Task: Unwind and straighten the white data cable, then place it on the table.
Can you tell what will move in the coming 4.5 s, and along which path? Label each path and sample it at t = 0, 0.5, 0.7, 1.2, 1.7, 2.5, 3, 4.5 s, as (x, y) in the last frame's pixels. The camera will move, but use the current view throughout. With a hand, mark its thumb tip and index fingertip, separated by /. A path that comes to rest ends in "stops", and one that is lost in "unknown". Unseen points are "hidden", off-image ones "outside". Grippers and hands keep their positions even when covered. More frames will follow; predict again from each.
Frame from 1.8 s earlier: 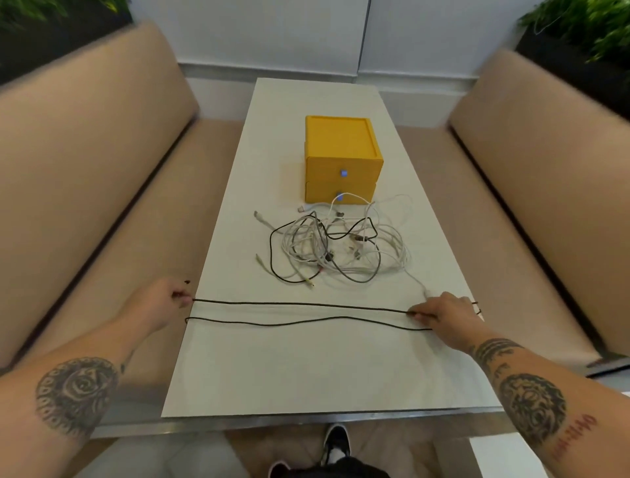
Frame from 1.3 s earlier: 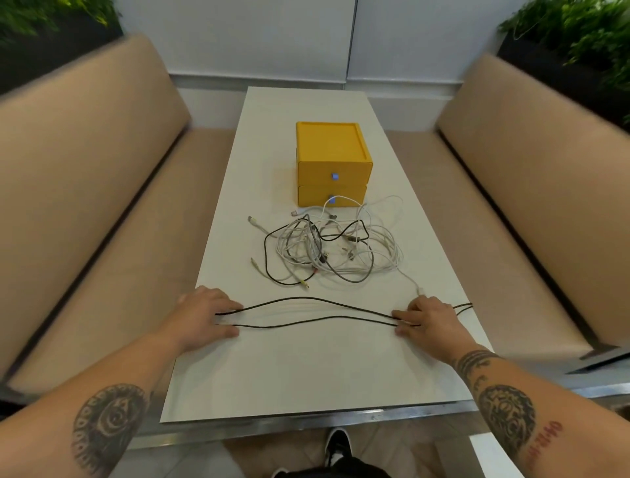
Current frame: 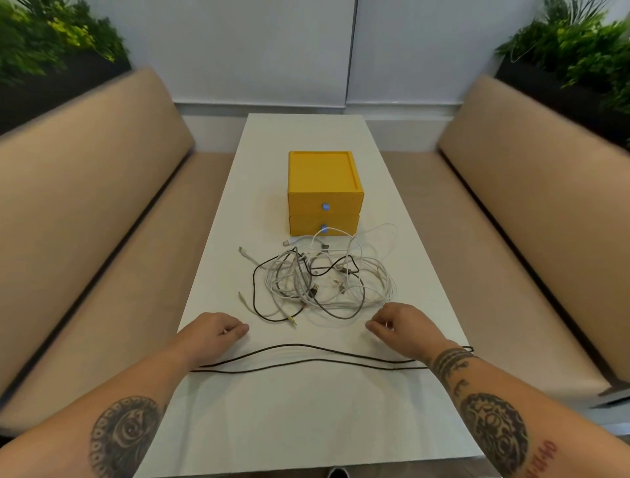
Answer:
white data cable: (340, 192) (342, 278) (350, 272) (371, 204) (400, 109) (363, 143) (351, 167) (338, 184)
left hand: (245, 325)/(225, 341) (326, 287)/(320, 255) (316, 283)/(313, 267) (316, 232)/(306, 216) (339, 194)/(345, 199) (360, 138)/(364, 149) (308, 173)/(315, 182) (310, 177)/(308, 194)
right hand: (369, 322)/(375, 330) (351, 294)/(347, 295) (353, 276)/(348, 279) (390, 136)/(381, 131) (421, 98)/(415, 92) (372, 142)/(361, 134) (394, 155)/(386, 170) (360, 179)/(363, 195)

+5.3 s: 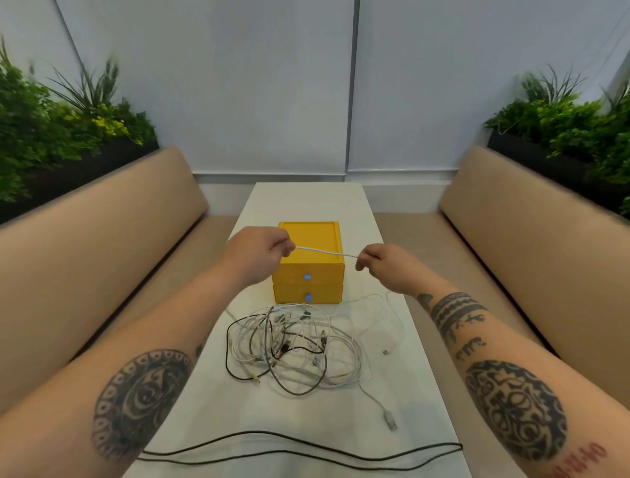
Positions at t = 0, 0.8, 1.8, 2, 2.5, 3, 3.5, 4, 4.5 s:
white data cable: (327, 251) (315, 263) (291, 287) (292, 294) (284, 355) (287, 386) (285, 410) (288, 418) (292, 433)
left hand: (288, 240)/(286, 257) (298, 257)/(291, 277) (210, 268)/(209, 284) (211, 280)/(208, 296) (165, 343)/(162, 362) (162, 371)/(158, 392) (140, 398)/(143, 406) (163, 435)/(164, 432) (191, 454)/(186, 447)
right hand: (364, 256)/(358, 272) (330, 263)/(327, 274) (366, 302)/(356, 313) (372, 313)/(359, 314) (402, 372)/(388, 381) (434, 415)/(416, 420) (467, 445)/(425, 417) (431, 441)/(410, 414) (395, 464)/(391, 458)

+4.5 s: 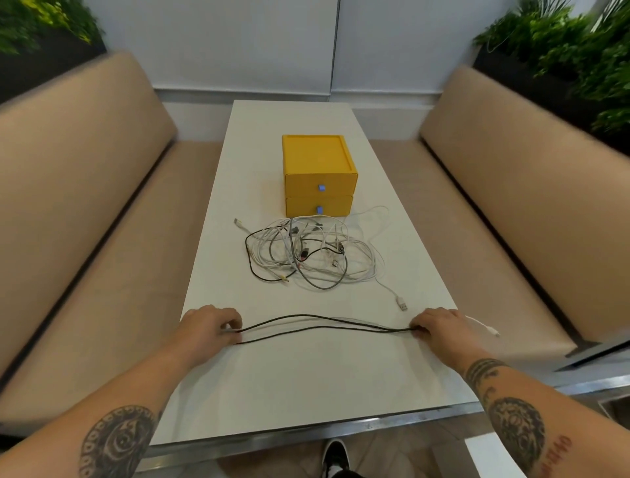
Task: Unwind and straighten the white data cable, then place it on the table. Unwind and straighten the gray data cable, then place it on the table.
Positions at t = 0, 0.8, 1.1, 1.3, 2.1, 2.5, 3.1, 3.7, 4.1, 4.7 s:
gray data cable: (321, 288) (321, 288) (321, 288) (305, 256) (354, 55) (337, 150) (351, 190) (362, 113) (362, 155) (363, 147)
left hand: (244, 337)/(240, 331) (275, 273)/(280, 274) (294, 251)/(294, 245) (296, 239)/(298, 235) (296, 130)/(311, 141) (303, 123)/(311, 126) (357, 171)/(347, 157) (314, 177)/(320, 183) (285, 152)/(292, 158) (285, 174)/(292, 184)
right hand: (415, 328)/(409, 326) (361, 278)/(353, 277) (304, 274)/(305, 262) (300, 266)/(299, 267) (360, 62)/(343, 73) (359, 167)/(351, 184) (337, 134)/(334, 154) (362, 103)/(345, 105) (377, 158)/(367, 166) (376, 142)/(378, 148)

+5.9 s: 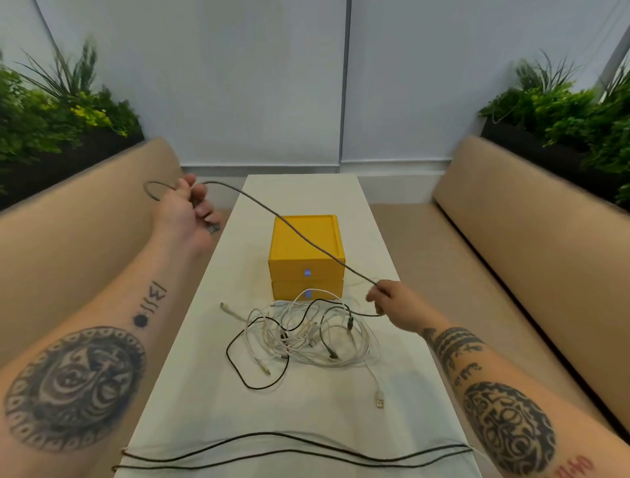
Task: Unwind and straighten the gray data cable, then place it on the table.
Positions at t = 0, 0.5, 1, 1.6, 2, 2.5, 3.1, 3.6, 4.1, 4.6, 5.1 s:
gray data cable: (290, 226) (351, 198) (390, 148) (405, 225) (383, 232) (303, 259) (295, 274) (284, 259) (268, 275) (270, 285) (272, 336)
left hand: (181, 184)/(194, 182) (305, 269)/(305, 271) (317, 257)/(320, 267) (329, 261)/(326, 255) (306, 269)/(285, 264) (292, 252)/(298, 265) (237, 270)/(244, 279) (262, 268)/(269, 285) (216, 283)/(223, 298) (212, 279)/(216, 299) (154, 321)/(153, 342)
right hand: (372, 290)/(369, 303) (345, 232)/(339, 239) (378, 179)/(362, 181) (392, 238)/(382, 244) (435, 250)/(431, 229) (309, 247)/(303, 266) (341, 272)/(346, 286) (298, 253)/(310, 264) (315, 269)/(320, 286) (320, 282)/(324, 302) (384, 350)/(387, 370)

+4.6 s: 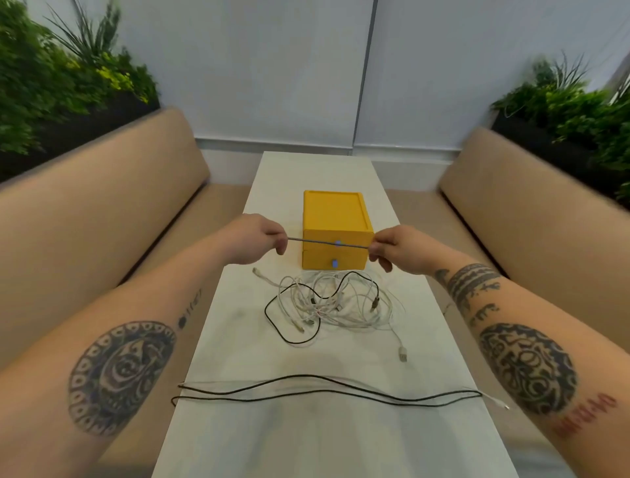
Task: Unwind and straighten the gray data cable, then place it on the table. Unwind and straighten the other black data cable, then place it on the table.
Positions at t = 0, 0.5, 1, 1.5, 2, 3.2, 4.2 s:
black data cable: (323, 377) (323, 377) (323, 377) (323, 377) (323, 380) (333, 390) (333, 390)
gray data cable: (329, 243) (325, 290) (330, 348) (321, 393) (316, 392) (333, 401) (333, 401)
thin black data cable: (294, 285) (294, 285) (294, 285) (294, 285) (294, 285) (294, 285) (342, 203)
left hand: (278, 235)/(283, 252) (220, 271)/(221, 289) (218, 339)/(226, 346) (236, 378)/(244, 373) (241, 402)/(245, 391) (276, 367)/(269, 346) (345, 226)/(338, 216)
right hand: (371, 244)/(374, 261) (421, 305)/(424, 322) (460, 361)/(438, 366) (400, 401)/(399, 391) (361, 399)/(362, 382) (366, 355)/(375, 362) (381, 180)/(378, 186)

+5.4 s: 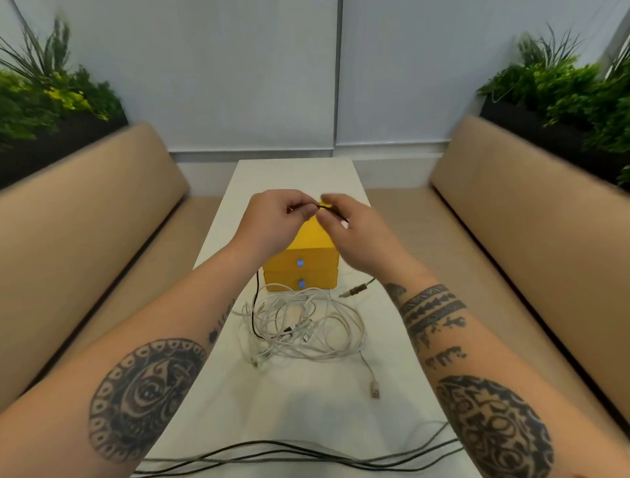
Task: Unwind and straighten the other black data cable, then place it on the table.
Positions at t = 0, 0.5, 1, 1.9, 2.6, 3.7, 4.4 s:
thin black data cable: (319, 206) (328, 206) (333, 215) (341, 224) (331, 262) (307, 237) (310, 237)
left hand: (313, 205)/(319, 206) (274, 227)/(283, 239) (329, 211)/(334, 212) (271, 214)/(281, 214) (296, 244)/(300, 238) (291, 230)/(294, 250) (290, 225)/(283, 243)
right hand: (320, 210)/(318, 199) (388, 192)/(377, 199) (338, 218)/(332, 210) (344, 194)/(347, 179) (320, 195)/(308, 208) (316, 231)/(318, 238) (327, 232)/(328, 240)

